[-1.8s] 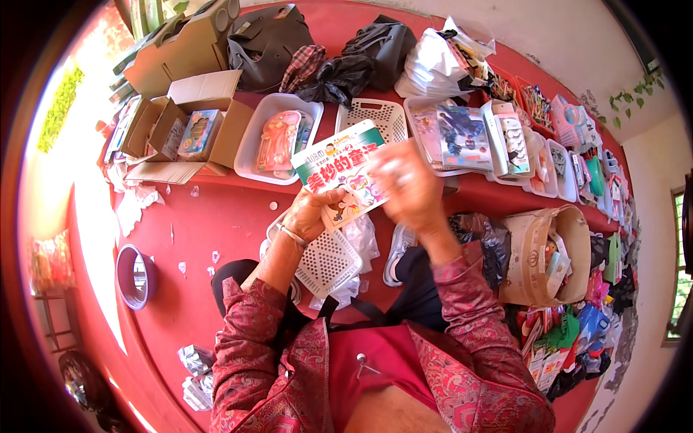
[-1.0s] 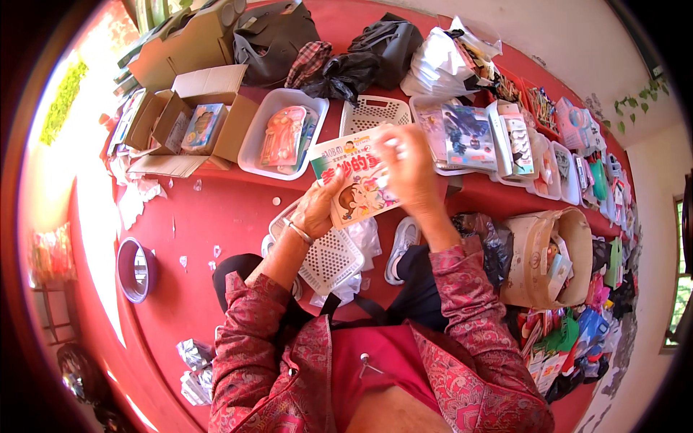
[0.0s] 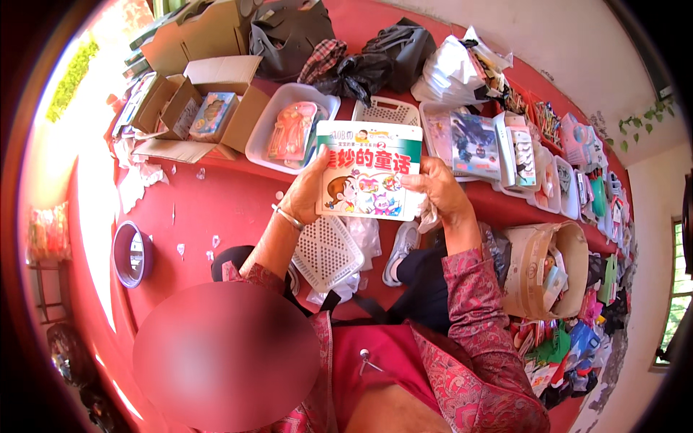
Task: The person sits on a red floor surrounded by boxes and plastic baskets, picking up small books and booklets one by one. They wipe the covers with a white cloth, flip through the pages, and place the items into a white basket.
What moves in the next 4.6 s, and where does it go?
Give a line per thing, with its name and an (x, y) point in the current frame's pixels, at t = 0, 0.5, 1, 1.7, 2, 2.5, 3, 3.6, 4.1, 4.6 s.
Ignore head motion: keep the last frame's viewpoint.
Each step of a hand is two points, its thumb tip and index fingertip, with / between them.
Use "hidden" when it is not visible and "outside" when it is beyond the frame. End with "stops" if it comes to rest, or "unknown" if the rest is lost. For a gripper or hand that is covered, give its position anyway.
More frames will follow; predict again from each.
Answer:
fairy-tale booklet with green band (美妙的童话): (368, 171) hidden hidden hidden hidden hidden hidden hidden (403, 179) hidden
origami booklet with green band (巧学折纸): hidden (341, 161) (338, 162) (375, 199) (379, 187) (359, 155) (365, 178) (371, 176) (367, 180) (372, 173)
white cloth: (427, 214) (423, 178) (429, 173) (433, 206) (434, 211) (401, 215) (412, 232) (413, 226) (416, 235) (455, 177)
left hand: (324, 148)/(349, 152) (299, 145)/(340, 138) (329, 175)/(337, 152) (365, 222)/(374, 192) (363, 198)/(368, 177) (339, 170)/(355, 156) (333, 164)/(364, 165) (332, 160)/(368, 163) (333, 161)/(372, 164) (350, 167)/(356, 160)
right hand: (405, 177)/(392, 168) (374, 192)/(368, 172) (382, 194)/(378, 176) (401, 168)/(398, 166) (412, 172)/(403, 163) (398, 188)/(390, 164) (391, 162)/(377, 161) (402, 160)/(383, 168) (406, 169)/(389, 170) (458, 136)/(453, 140)

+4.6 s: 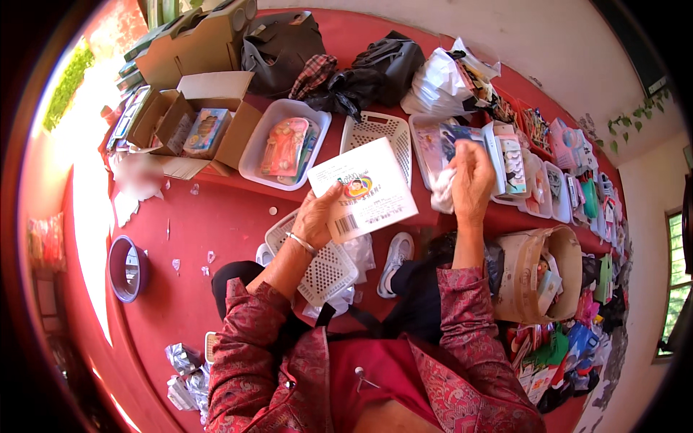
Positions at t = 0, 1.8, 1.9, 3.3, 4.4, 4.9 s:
fairy-tale booklet with green band (美妙的童话): hidden (391, 168) (392, 167) (352, 192) (358, 206) (417, 163)
origami booklet with green band (巧学折纸): (363, 189) (328, 171) (326, 169) hidden (376, 249) (363, 176)
white cloth: (443, 192) (410, 226) (409, 226) (414, 242) (418, 234) (407, 222)
left hand: (341, 185)/(346, 177) (293, 163)/(320, 161) (287, 162)/(315, 159) (321, 179)/(340, 177) (325, 180)/(349, 187) (307, 170)/(326, 172)
right hand: (445, 152)/(440, 156) (414, 177)/(399, 188) (415, 178)/(401, 188) (387, 199)/(397, 205) (406, 195)/(387, 173) (400, 188)/(395, 187)

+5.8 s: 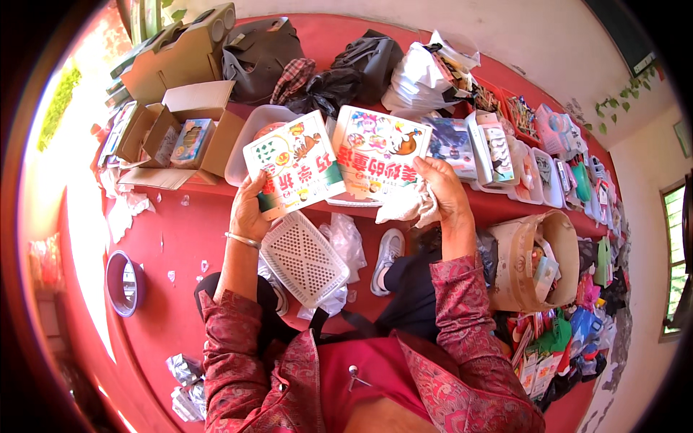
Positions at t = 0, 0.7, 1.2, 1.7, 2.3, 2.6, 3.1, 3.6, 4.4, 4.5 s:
fairy-tale booklet with green band (美妙的童话): (379, 155) (375, 180) (353, 294) (326, 210) (291, 181) (291, 182) (288, 180) (285, 178) hidden hidden
origami booklet with green band (巧学折纸): (295, 166) (319, 184) (338, 240) (360, 169) (340, 169) (345, 169) (342, 166) (337, 170) (356, 168) (327, 182)
white cloth: (409, 205) (384, 237) (396, 236) (409, 207) (395, 204) (398, 207) (397, 209) (389, 214) (287, 190) (336, 198)
left hand: (262, 170)/(272, 164) (283, 173)/(295, 169) (324, 212)/(336, 204) (251, 158)/(275, 160) (315, 196)/(318, 176) (316, 195)/(317, 175) (318, 199)/(322, 177) (324, 201)/(325, 175) (321, 213)/(325, 190) (323, 215)/(326, 190)
right hand: (416, 158)/(402, 161) (372, 200)/(364, 198) (360, 210)/(347, 217) (397, 168)/(385, 159) (399, 153)/(387, 158) (386, 171)/(386, 172) (391, 166)/(387, 179) (384, 166)/(381, 184) (309, 198)/(298, 185) (338, 171)/(331, 156)

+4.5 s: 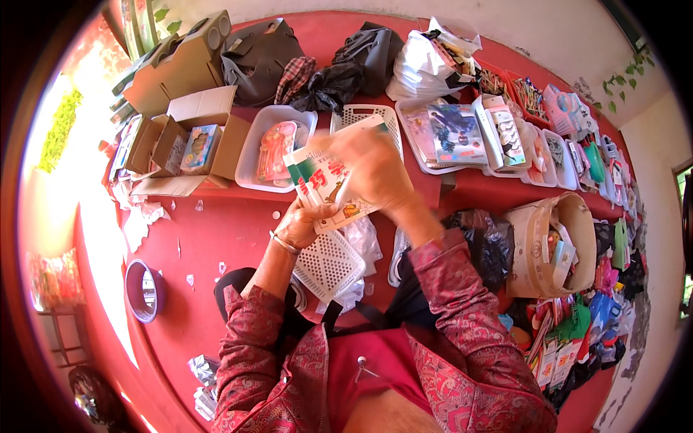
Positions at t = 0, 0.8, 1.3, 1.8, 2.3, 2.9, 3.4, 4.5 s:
fairy-tale booklet with green band (美妙的童话): hidden hidden hidden hidden hidden hidden (337, 144) (330, 178)
origami booklet with green band (巧学折纸): (336, 176) (347, 158) (348, 166) (357, 165) (370, 180) (389, 227) (374, 191) (387, 188)
white cloth: (344, 192) (337, 211) (423, 180) (321, 218) (370, 243) (351, 203) (444, 225) (448, 214)
left hand: (333, 209)/(336, 185) (328, 197)/(334, 175) (325, 193)/(330, 171) (319, 176)/(342, 172) (347, 185)/(362, 180) (366, 223)/(372, 209) (347, 191)/(352, 177) (334, 186)/(356, 176)
right hand: (344, 165)/(336, 150) (338, 200)/(340, 198) (440, 140)/(441, 139) (322, 205)/(323, 199) (357, 240)/(360, 235) (360, 186)/(359, 172) (418, 196)/(426, 200) (428, 181)/(435, 187)

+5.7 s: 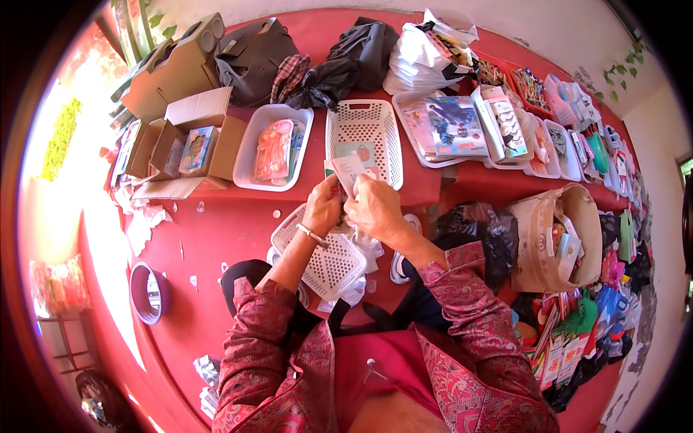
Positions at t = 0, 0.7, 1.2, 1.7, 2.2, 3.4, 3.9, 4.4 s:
fairy-tale booklet with green band (美妙的童话): hidden (338, 220) (336, 219) (339, 219) (309, 236) (301, 224) (300, 225) (308, 220)
origami booklet with green band (巧学折纸): (350, 173) (346, 177) (343, 182) (356, 182) (369, 183) (352, 171) (357, 165) (340, 174)
white cloth: (355, 225) (376, 228) (380, 227) (400, 211) (454, 196) (435, 180) (406, 199) (379, 215)
left hand: (341, 195)/(340, 171) (330, 180)/(344, 178) (328, 182)/(342, 178) (324, 183)/(337, 184) (297, 183)/(310, 182) (284, 185)/(294, 185) (284, 185)/(297, 180) (284, 168)/(299, 181)
right hand: (352, 197)/(360, 192) (338, 204)/(350, 160) (342, 200)/(347, 163) (380, 169)/(368, 162) (437, 155)/(421, 148) (427, 147)/(427, 141) (387, 166)/(389, 157) (362, 187)/(359, 181)

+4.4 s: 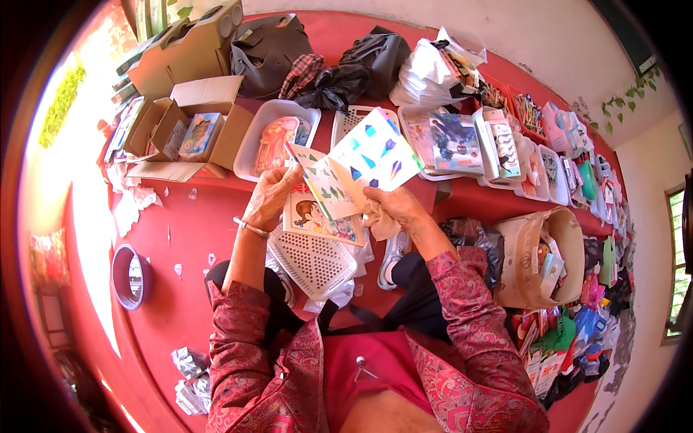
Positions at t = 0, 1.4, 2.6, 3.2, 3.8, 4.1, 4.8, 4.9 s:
fairy-tale booklet with green band (美妙的童话): (315, 216) (325, 212) (333, 213) (318, 212) (315, 217) (320, 215) (328, 229) (328, 231)
origami booklet with green band (巧学折纸): (349, 176) (350, 175) (353, 160) (353, 152) (357, 155) (347, 157) (346, 181) (344, 181)
white cloth: (380, 220) (381, 210) (406, 195) (420, 200) (419, 203) (404, 212) (387, 212) (385, 212)
left hand: (298, 163)/(310, 177) (305, 164)/(309, 183) (309, 176)/(309, 192) (295, 175)/(297, 188) (283, 175)/(292, 172) (286, 174)/(290, 181) (322, 184)/(320, 209) (321, 184)/(320, 209)
right hand: (367, 191)/(363, 185) (369, 188)/(365, 184) (418, 151)/(392, 153) (423, 160)/(401, 161) (428, 158)/(413, 165) (402, 179)/(387, 173) (332, 226)/(346, 184) (339, 220)/(348, 186)

